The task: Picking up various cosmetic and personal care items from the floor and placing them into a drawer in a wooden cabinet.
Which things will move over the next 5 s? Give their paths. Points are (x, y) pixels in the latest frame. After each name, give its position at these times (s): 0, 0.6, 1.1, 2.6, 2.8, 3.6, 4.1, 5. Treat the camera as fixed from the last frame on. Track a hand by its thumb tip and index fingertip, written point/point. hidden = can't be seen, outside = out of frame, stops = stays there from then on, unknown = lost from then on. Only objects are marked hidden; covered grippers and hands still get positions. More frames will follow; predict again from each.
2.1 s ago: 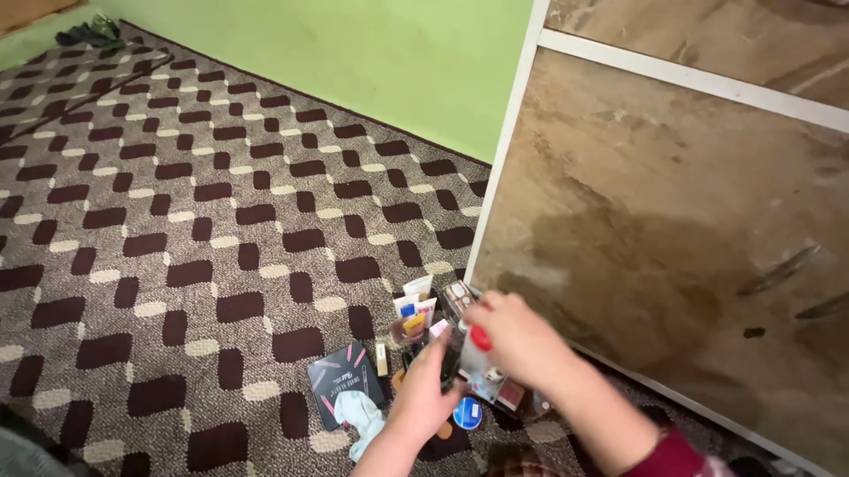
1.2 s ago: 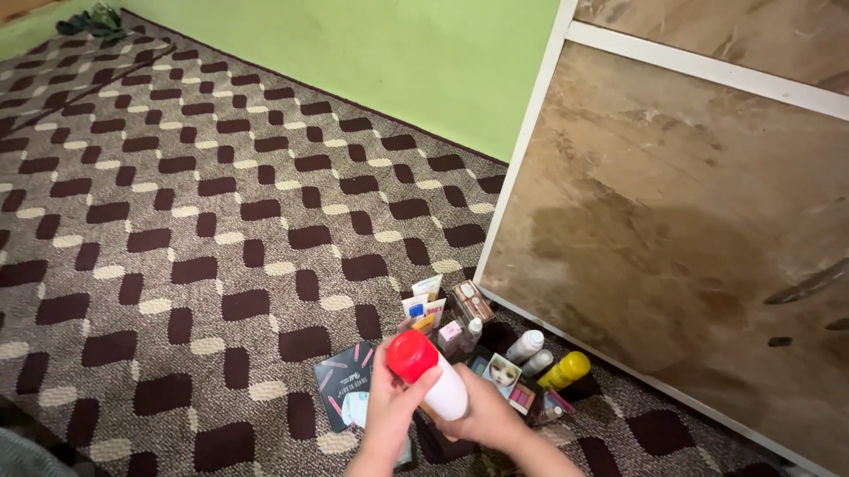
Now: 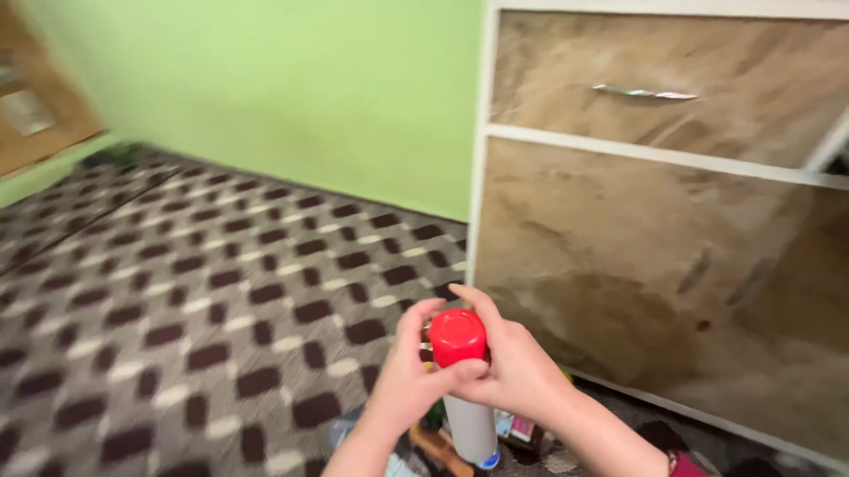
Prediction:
white bottle with red cap: (466, 387) outside outside outside outside stops
brown printed box: (462, 351) (462, 351) (462, 351) (462, 351) (462, 351) (462, 351) (460, 348) (458, 332)
left hand: (480, 367)/(443, 304) outside outside outside outside/(794, 144) (452, 366)/(427, 343) (405, 400)/(389, 380) (439, 373)/(414, 343)
right hand: (447, 379)/(453, 289) outside outside outside outside (514, 356)/(502, 344) (453, 345)/(479, 339) (467, 343)/(463, 340)

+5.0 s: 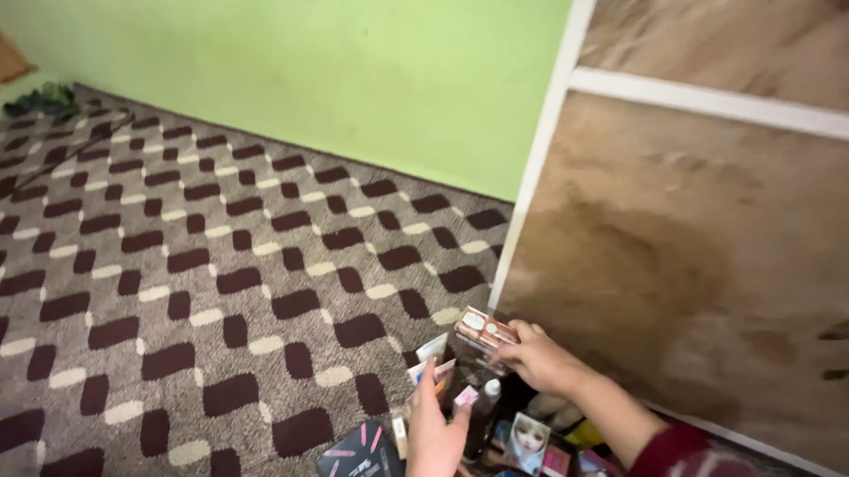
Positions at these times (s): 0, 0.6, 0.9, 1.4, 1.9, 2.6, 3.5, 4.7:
brown printed box: (483, 339) outside hidden hidden outside outside outside outside
right hand: (500, 361)/(492, 354) outside unknown

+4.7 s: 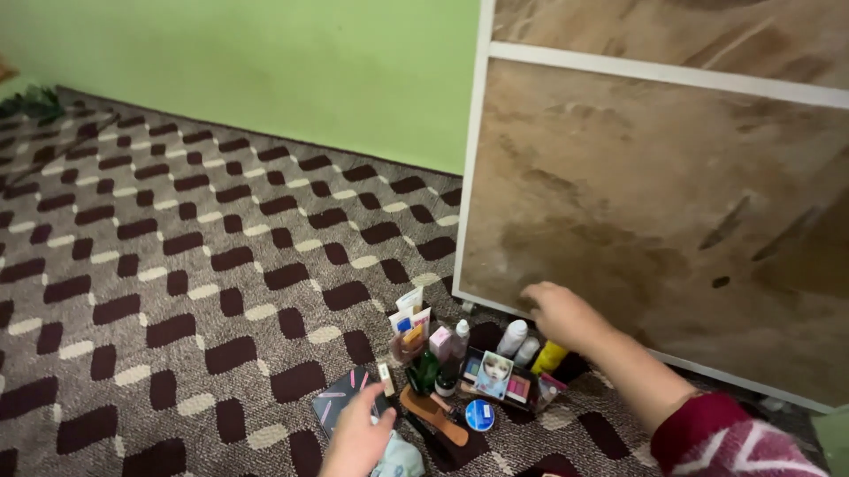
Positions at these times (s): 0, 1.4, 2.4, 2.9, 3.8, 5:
yellow spray can: (549, 356) (528, 351) outside hidden outside outside
left hand: (391, 409)/(383, 384) (549, 377)/(521, 319) unknown
right hand: (536, 311)/(522, 294) (555, 347)/(531, 321) unknown

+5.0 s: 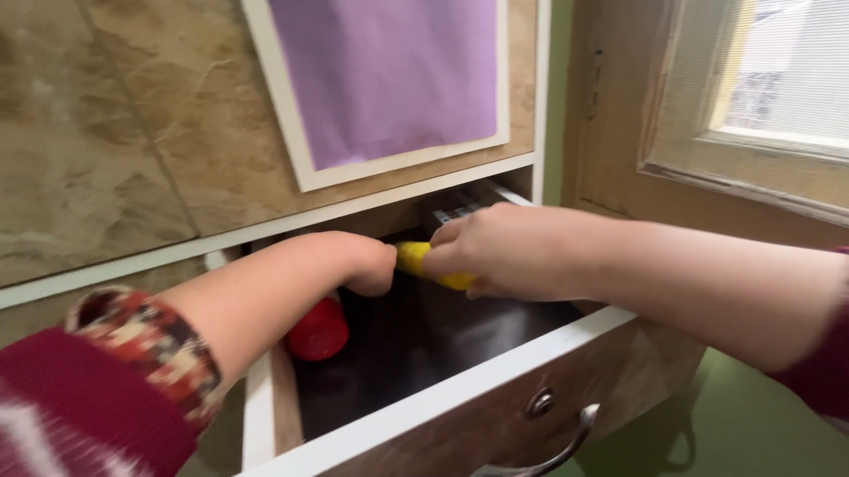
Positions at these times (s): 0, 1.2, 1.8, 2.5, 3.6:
yellow spray can: (432, 264) (356, 289) (352, 312) (343, 358) (343, 358)
left hand: (383, 274)/(395, 247) (339, 300)/(321, 281) (341, 313)/(327, 297) outside outside
right hand: (473, 294)/(434, 277) (434, 311)/(373, 298) (441, 329)/(358, 308) outside outside

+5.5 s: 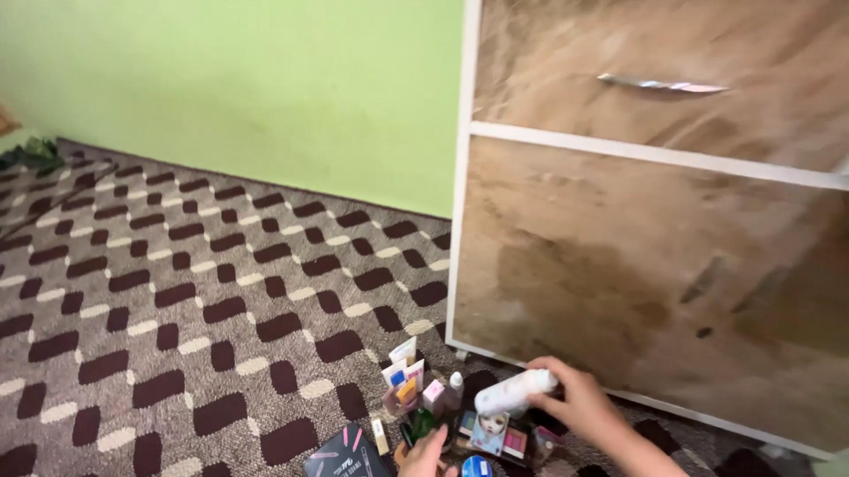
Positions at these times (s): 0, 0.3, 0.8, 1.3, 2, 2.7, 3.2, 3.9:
white spray can: (515, 392) outside outside hidden outside outside outside outside
left hand: (456, 463)/(445, 424) outside/(512, 468) outside unknown
right hand: (532, 400)/(528, 371) outside/(550, 442) outside unknown

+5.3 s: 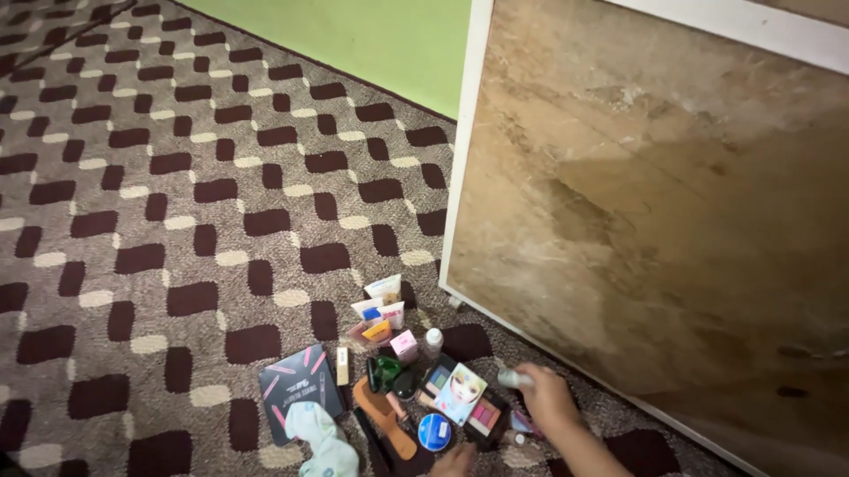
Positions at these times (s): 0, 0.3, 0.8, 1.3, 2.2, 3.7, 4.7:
small pale grey-green bottle: (515, 380) (546, 391) (500, 393) (661, 463) hidden hidden hidden
small beige cosmetic bottle: (515, 439) (514, 448) (452, 410) (460, 341) hidden hidden hidden
left hand: (483, 467)/(476, 441) (515, 449)/(512, 423) (458, 406)/(459, 408) (483, 353)/(488, 345) unknown
right hand: (524, 386)/(515, 370) (555, 400)/(550, 383) (523, 405)/(524, 386) outside/(653, 403) unknown

